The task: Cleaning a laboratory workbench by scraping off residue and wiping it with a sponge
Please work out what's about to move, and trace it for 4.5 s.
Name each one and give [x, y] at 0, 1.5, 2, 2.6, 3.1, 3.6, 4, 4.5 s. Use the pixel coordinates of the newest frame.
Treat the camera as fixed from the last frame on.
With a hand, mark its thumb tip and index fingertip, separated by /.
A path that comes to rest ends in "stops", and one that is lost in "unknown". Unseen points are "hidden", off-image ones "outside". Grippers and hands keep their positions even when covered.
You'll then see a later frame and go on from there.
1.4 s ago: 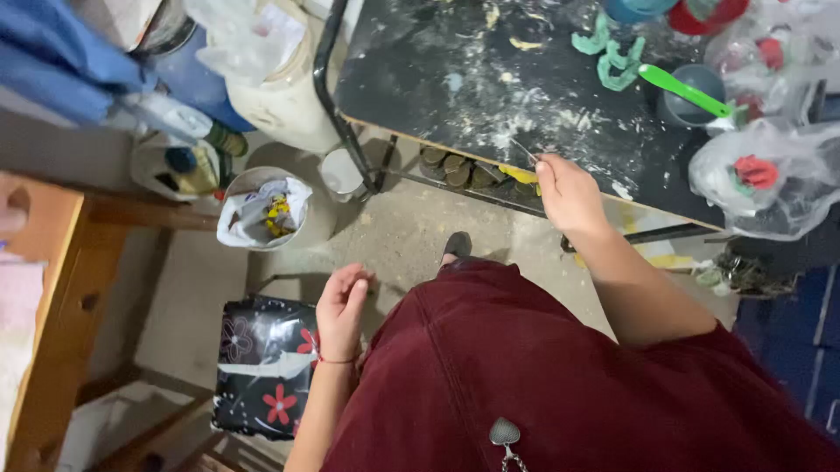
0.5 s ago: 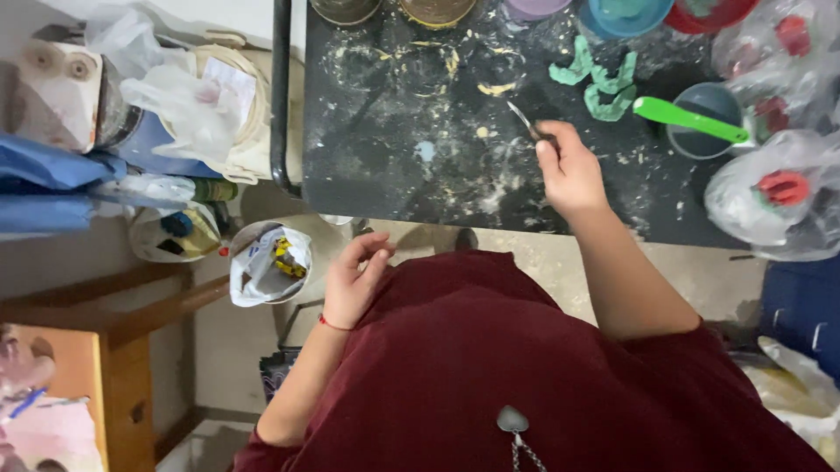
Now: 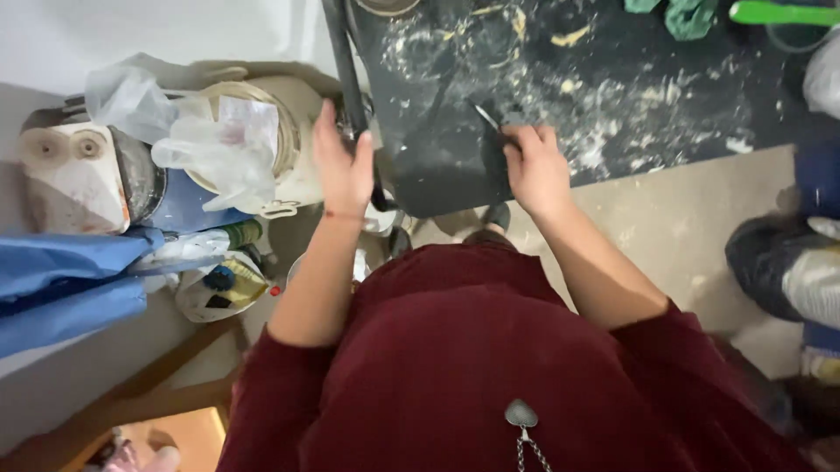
small dark-handled scraping knife: [492, 122] [433, 43] [424, 84] [467, 72] [532, 21] [542, 17] [502, 73] [542, 24]
right hand: [507, 148]/[506, 134] [437, 58]/[433, 55] [429, 96]/[426, 87] [476, 89]/[472, 81] [555, 51]/[537, 44] [555, 50]/[545, 34] [506, 90]/[507, 88] [551, 45]/[552, 41]

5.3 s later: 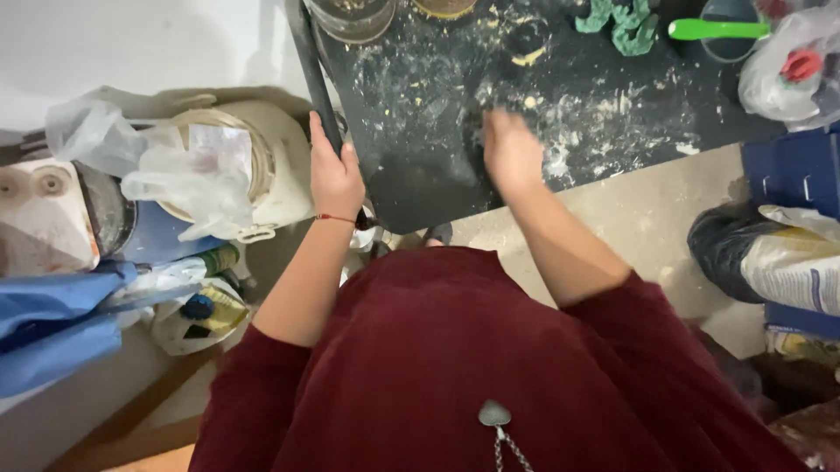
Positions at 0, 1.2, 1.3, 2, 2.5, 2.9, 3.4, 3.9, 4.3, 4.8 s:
small dark-handled scraping knife: [484, 113] [500, 64] [536, 30] [552, 50] [539, 97] [545, 64] [549, 114] [548, 115] [550, 119] [490, 170]
right hand: [491, 122]/[491, 129] [510, 75]/[507, 70] [543, 52]/[538, 45] [556, 62]/[557, 64] [541, 110]/[545, 109] [555, 81]/[552, 79] [559, 123]/[551, 123] [552, 126]/[557, 122] [550, 129]/[555, 133] [494, 185]/[495, 183]

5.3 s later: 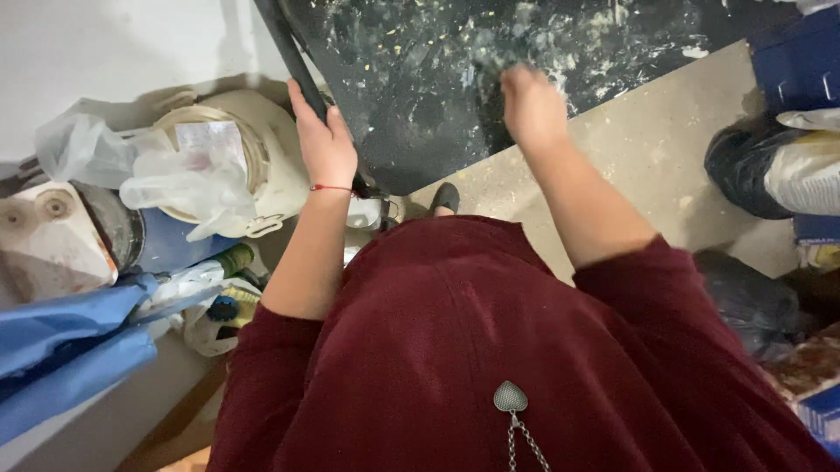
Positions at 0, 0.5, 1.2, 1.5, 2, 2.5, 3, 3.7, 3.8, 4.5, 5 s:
small dark-handled scraping knife: [501, 73] [488, 110] [473, 96] [475, 65] [444, 57] [529, 68] [534, 62] [557, 89] [565, 82] [563, 109] [566, 110]
right hand: [515, 76]/[508, 85] [504, 116]/[496, 126] [486, 107]/[484, 105] [499, 77]/[487, 84] [457, 64]/[450, 62] [543, 98]/[534, 86] [537, 81]/[539, 76] [566, 105]/[559, 102] [575, 97]/[562, 100] [560, 127]/[558, 127] [564, 123]/[565, 122]

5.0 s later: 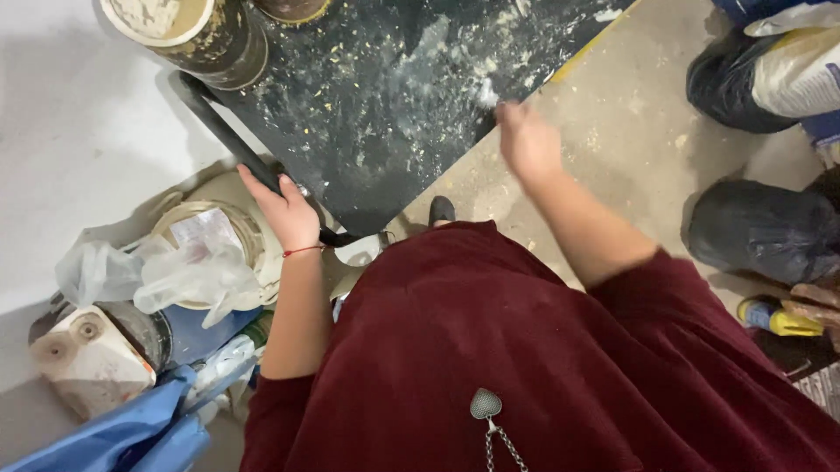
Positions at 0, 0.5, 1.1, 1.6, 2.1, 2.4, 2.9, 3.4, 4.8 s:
small dark-handled scraping knife: [497, 106] [412, 117] [495, 35] [534, 11] [519, 55] [548, 9] [504, 61] [535, 9] [482, 137]
right hand: [499, 118]/[500, 117] [434, 137]/[426, 136] [513, 73]/[502, 48] [546, 44]/[535, 18] [534, 74]/[527, 70] [566, 35]/[553, 20] [533, 82]/[511, 65] [543, 33]/[547, 28] [497, 156]/[490, 148]

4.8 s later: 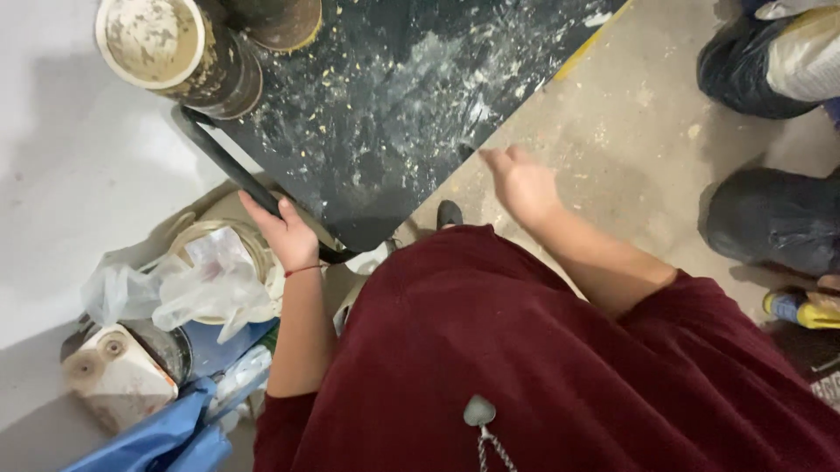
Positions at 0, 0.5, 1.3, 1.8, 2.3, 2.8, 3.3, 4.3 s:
small dark-handled scraping knife: [475, 151] [592, 44] [536, 98] [524, 71] [493, 104] [463, 134] [512, 41] [423, 118]
right hand: [491, 169]/[484, 161] [601, 61]/[597, 49] [539, 116]/[537, 108] [533, 80]/[535, 76] [502, 119]/[498, 114] [481, 145]/[472, 135] [533, 55]/[524, 47] [442, 135]/[435, 136]

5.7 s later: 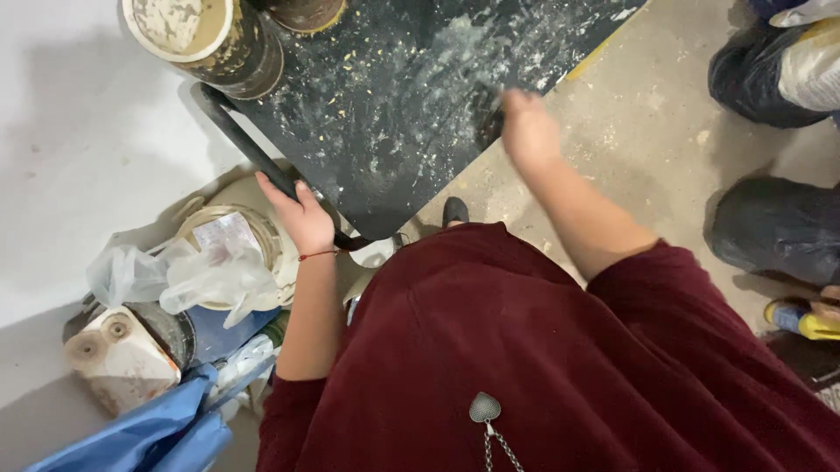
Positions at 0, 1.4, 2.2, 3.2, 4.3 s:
small dark-handled scraping knife: [500, 94] [528, 105] [507, 115] [503, 110] [557, 105]
right hand: [506, 111]/[503, 103] [536, 122]/[536, 120] [522, 129]/[514, 126] [517, 124]/[506, 116] [563, 122]/[559, 116]

